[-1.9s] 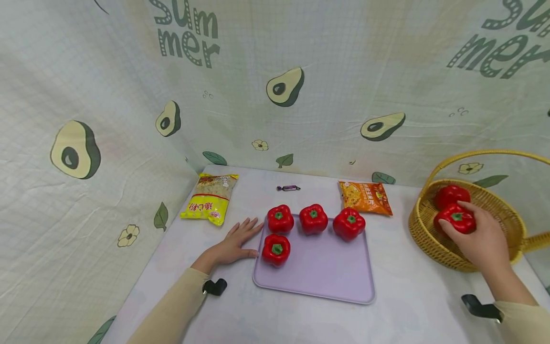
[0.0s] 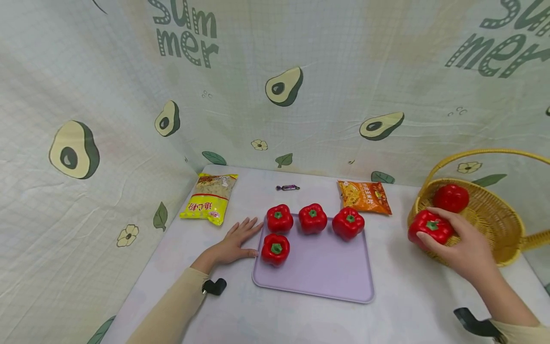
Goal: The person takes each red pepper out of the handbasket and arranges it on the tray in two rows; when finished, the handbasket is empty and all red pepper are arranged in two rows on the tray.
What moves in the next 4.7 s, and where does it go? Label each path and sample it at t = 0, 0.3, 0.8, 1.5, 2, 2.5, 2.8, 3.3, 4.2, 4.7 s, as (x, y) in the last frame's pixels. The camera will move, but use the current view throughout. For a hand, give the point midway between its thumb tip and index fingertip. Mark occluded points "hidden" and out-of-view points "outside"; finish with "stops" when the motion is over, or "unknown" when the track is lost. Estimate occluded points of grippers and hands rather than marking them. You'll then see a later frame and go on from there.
red bell pepper: (431, 229) (419, 234) (401, 240) (375, 247) (354, 249) (335, 249) (325, 248) (315, 248) stops
right hand: (430, 225) (419, 230) (400, 238) (371, 245) (350, 249) (330, 249) (320, 250) (309, 250) (309, 250) (321, 248)

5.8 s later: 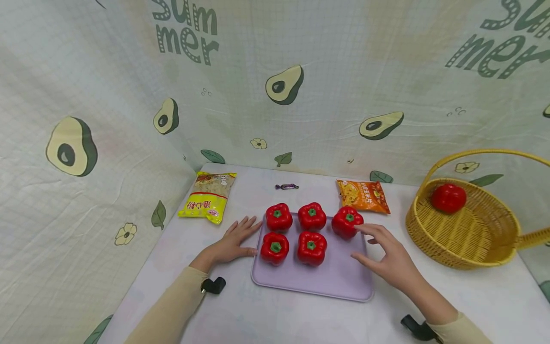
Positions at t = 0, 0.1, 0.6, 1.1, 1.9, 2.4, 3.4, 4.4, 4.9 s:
right hand: (358, 244) (361, 243) (382, 237) (408, 225) (443, 209) (458, 199) (473, 184) (456, 188) (448, 196)

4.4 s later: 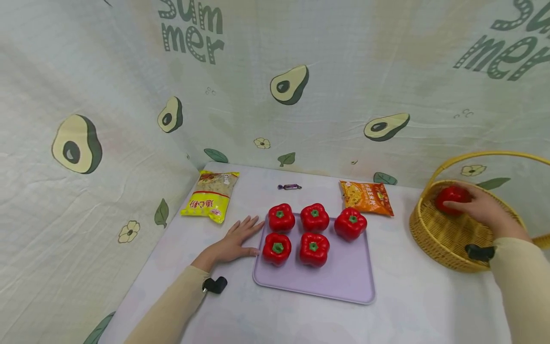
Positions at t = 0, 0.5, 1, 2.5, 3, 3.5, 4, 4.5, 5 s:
red bell pepper: (452, 200) (451, 203) (453, 208) hidden hidden hidden (462, 229) stops
right hand: (462, 191) (453, 199) (458, 205) unknown

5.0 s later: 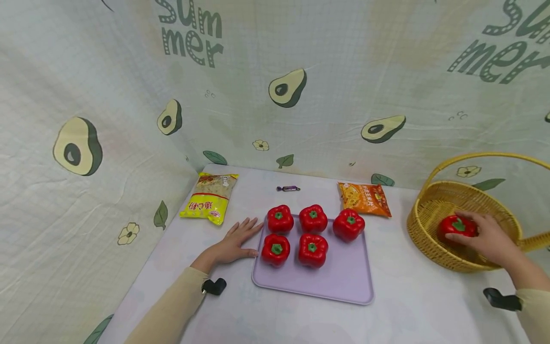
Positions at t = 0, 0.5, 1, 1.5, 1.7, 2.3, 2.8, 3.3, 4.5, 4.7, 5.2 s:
red bell pepper: (457, 229) (457, 230) (456, 230) (458, 229) (460, 228) (459, 226) (454, 227) (444, 232) (390, 249) (380, 253) (363, 256)
right hand: (462, 225) (465, 225) (460, 224) (462, 223) (466, 223) (465, 221) (458, 223) (444, 228) (387, 249) (378, 252) (358, 258)

